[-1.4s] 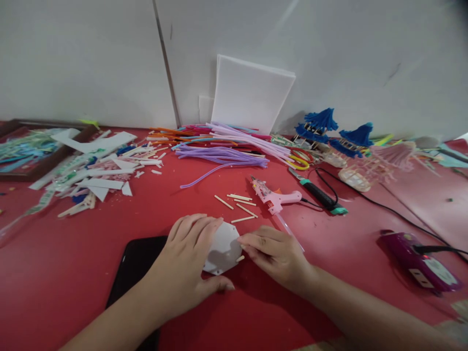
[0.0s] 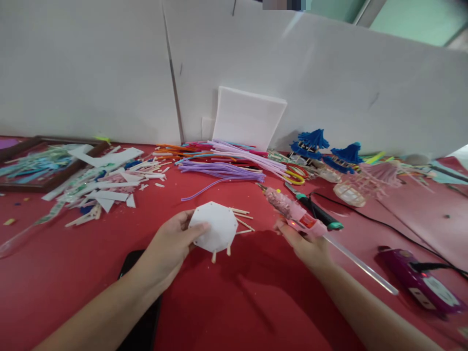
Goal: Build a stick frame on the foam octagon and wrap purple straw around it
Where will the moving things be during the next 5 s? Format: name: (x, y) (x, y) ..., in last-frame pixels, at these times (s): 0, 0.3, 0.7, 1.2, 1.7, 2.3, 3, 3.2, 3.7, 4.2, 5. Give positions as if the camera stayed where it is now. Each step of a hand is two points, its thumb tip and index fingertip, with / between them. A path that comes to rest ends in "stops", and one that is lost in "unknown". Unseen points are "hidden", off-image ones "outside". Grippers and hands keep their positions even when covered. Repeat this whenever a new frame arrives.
white foam octagon: (214, 227) (203, 220) (206, 227) (209, 229) (209, 232) (208, 230) (211, 229) (214, 233) stops
pink hot glue gun: (296, 214) (284, 234) (285, 245) (280, 245) (277, 247) (277, 246) (282, 236) (285, 240) (281, 242) stops
short wooden stick: (229, 250) (226, 234) (231, 249) (236, 248) (238, 247) (237, 247) (236, 252) (231, 267) (232, 262) stops
left hand: (210, 221)/(209, 213) (198, 212)/(198, 209) (207, 225)/(197, 217) (210, 229)/(202, 218) (210, 230)/(203, 219) (210, 228)/(201, 211) (211, 227)/(203, 219) (213, 229)/(208, 225) (210, 227)/(211, 225) (213, 228)/(212, 221) (212, 228)/(212, 221)
right hand: (282, 222)/(279, 226) (276, 235)/(272, 231) (282, 248)/(271, 237) (281, 249)/(272, 241) (279, 247)/(271, 243) (278, 246)/(274, 245) (283, 240)/(273, 233) (283, 244)/(273, 236) (283, 247)/(274, 239) (282, 246)/(280, 247) (283, 247)/(281, 248)

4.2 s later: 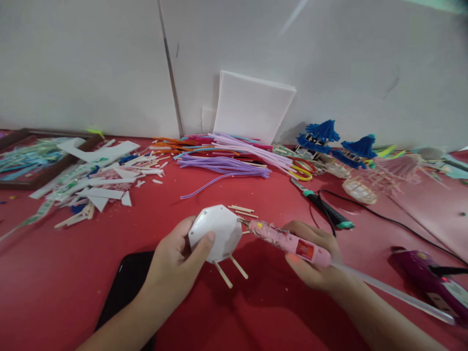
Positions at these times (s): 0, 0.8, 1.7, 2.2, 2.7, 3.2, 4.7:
white foam octagon: (216, 233) (216, 233) (223, 238) (223, 243) (220, 243) (221, 242) (228, 243)
pink hot glue gun: (290, 244) (290, 242) (299, 246) (294, 253) stops
short wooden stick: (239, 267) (238, 267) (243, 278) (233, 290) (231, 288) (231, 286) (237, 284)
left hand: (215, 229)/(214, 221) (214, 229)/(214, 221) (218, 233)/(213, 223) (221, 239)/(219, 233) (215, 238)/(216, 230) (215, 237)/(217, 230) (221, 246)/(228, 241)
right hand: (291, 249)/(290, 250) (292, 249)/(291, 251) (294, 247)/(284, 234) (289, 252)/(280, 241) (291, 252)/(282, 245) (290, 252)/(284, 246) (288, 249)/(282, 251)

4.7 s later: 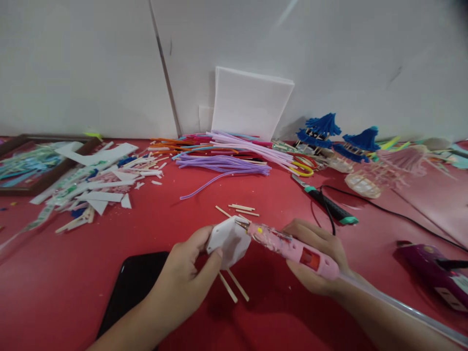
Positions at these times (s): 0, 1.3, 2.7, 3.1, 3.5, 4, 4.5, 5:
white foam octagon: (229, 243) (237, 254) (225, 232) (209, 224) stops
pink hot glue gun: (293, 251) (294, 229) (295, 224) (302, 248) (294, 253) (291, 250) (290, 250) (289, 247)
short wooden stick: (238, 285) (236, 304) (196, 234) (201, 208) (205, 205) (210, 208) (212, 210) (224, 223)
left hand: (221, 247)/(229, 241) (228, 253)/(238, 246) (223, 235)/(218, 223) (209, 222)/(205, 203) (205, 222)/(203, 208) (207, 223)/(202, 206) (207, 225)/(203, 210) (210, 229)/(207, 221)
right hand: (290, 248)/(284, 250) (284, 235)/(279, 228) (264, 234)/(265, 245) (287, 254)/(284, 250) (290, 257)/(284, 251) (290, 257)/(289, 256) (289, 257)/(295, 259) (289, 255)/(294, 258)

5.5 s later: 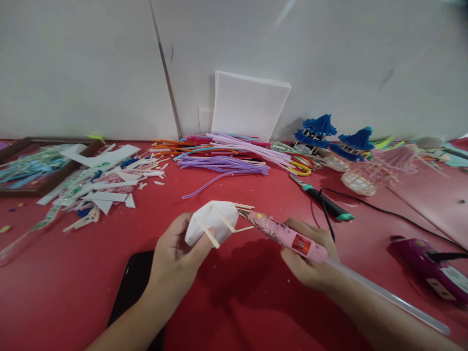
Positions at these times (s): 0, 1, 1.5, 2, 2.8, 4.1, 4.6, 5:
white foam octagon: (212, 222) (217, 229) (218, 230) (221, 235) (240, 272) stops
pink hot glue gun: (287, 238) (291, 243) (291, 243) (283, 214) (300, 197) (292, 205) stops
short wooden stick: (227, 222) (229, 218) (226, 216) (228, 223) (227, 245) (231, 245) stops
short wooden stick: hidden hidden hidden (251, 219) (251, 219) (256, 225) (254, 244) (253, 245)
left hand: (214, 226)/(210, 221) (219, 230)/(216, 223) (217, 229)/(216, 220) (220, 234)/(218, 230) (238, 270)/(226, 231) (229, 257)/(232, 233) (224, 257)/(233, 234) (224, 259)/(233, 237)
right hand: (286, 245)/(295, 250) (289, 249)/(295, 253) (287, 248)/(295, 253) (286, 223)/(281, 218) (275, 211)/(263, 209) (260, 221)/(258, 223) (257, 244)/(253, 243) (258, 246)/(253, 249)

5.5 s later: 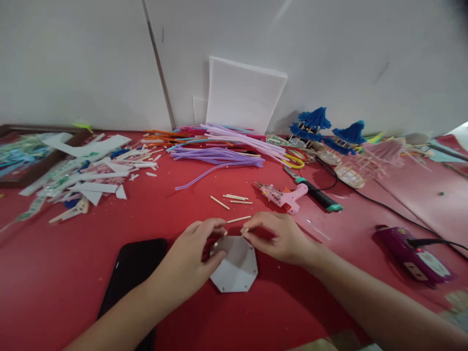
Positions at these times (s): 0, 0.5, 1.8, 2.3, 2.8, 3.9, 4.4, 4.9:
white foam octagon: (234, 263) (234, 263) (232, 257) (232, 256) (234, 256) (235, 249) stops
short wooden stick: (244, 233) (241, 228) (232, 224) (232, 223) (229, 224) (217, 229) stops
short wooden stick: (238, 219) (239, 222) (248, 226) (245, 228) (242, 227) (229, 220) stops
short wooden stick: (220, 203) (220, 203) (220, 203) (220, 203) (220, 203) (249, 218) (246, 222) (244, 221)
left hand: (221, 249)/(227, 227) (220, 248)/(224, 226) (218, 263)/(227, 218) (218, 263)/(224, 215) (225, 263)/(228, 226) (228, 272)/(223, 217) stops
right hand: (249, 236)/(245, 233) (253, 223)/(236, 216) (250, 231)/(244, 227) (247, 234)/(243, 232) (238, 194)/(236, 197) (254, 220)/(253, 214) (252, 221)/(248, 219) (248, 223)/(245, 225)

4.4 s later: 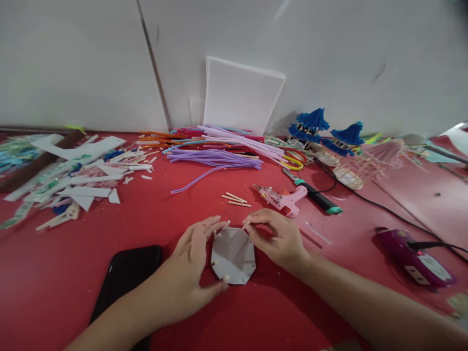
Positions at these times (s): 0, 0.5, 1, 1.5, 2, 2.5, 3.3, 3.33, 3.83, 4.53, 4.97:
white foam octagon: (233, 255) (233, 255) (230, 251) (227, 251) (228, 251) (228, 250) (227, 250) (227, 251) (223, 249) stops
short wooden stick: (215, 235) (214, 233) (208, 235) (205, 237) hidden hidden hidden hidden hidden hidden hidden
short wooden stick: (227, 225) (226, 224) (219, 224) (215, 224) hidden hidden hidden hidden hidden hidden hidden
short wooden stick: (245, 227) (243, 227) (237, 221) (231, 220) (232, 219) (232, 219) (230, 219) (231, 220) (221, 218) stops
short wooden stick: (231, 199) (231, 199) (231, 199) (241, 202) (249, 225) (245, 225) (244, 228) (244, 228) (234, 225) (233, 218) (232, 218)
short wooden stick: (239, 204) (239, 204) (239, 204) (239, 204) (239, 204) (239, 204) (239, 204) (239, 204) (244, 206) (248, 233) (245, 233)
left hand: (225, 279)/(223, 224) (227, 282)/(222, 224) (225, 276)/(218, 223) (224, 274)/(217, 223) (225, 276)/(218, 226) (225, 276)/(218, 225) (228, 277)/(218, 225) (228, 278)/(218, 225) (229, 278)/(207, 212) (229, 266)/(210, 216) (227, 269)/(205, 208)
right hand: (251, 226)/(247, 225) (247, 228)/(244, 231) (241, 206)/(230, 200) (245, 208)/(242, 208) (253, 225)/(251, 222) (249, 227)/(247, 226) (254, 210)/(248, 201) (251, 208)/(245, 201) (244, 207)/(240, 209) (252, 232)/(248, 224) (251, 234)/(246, 232)

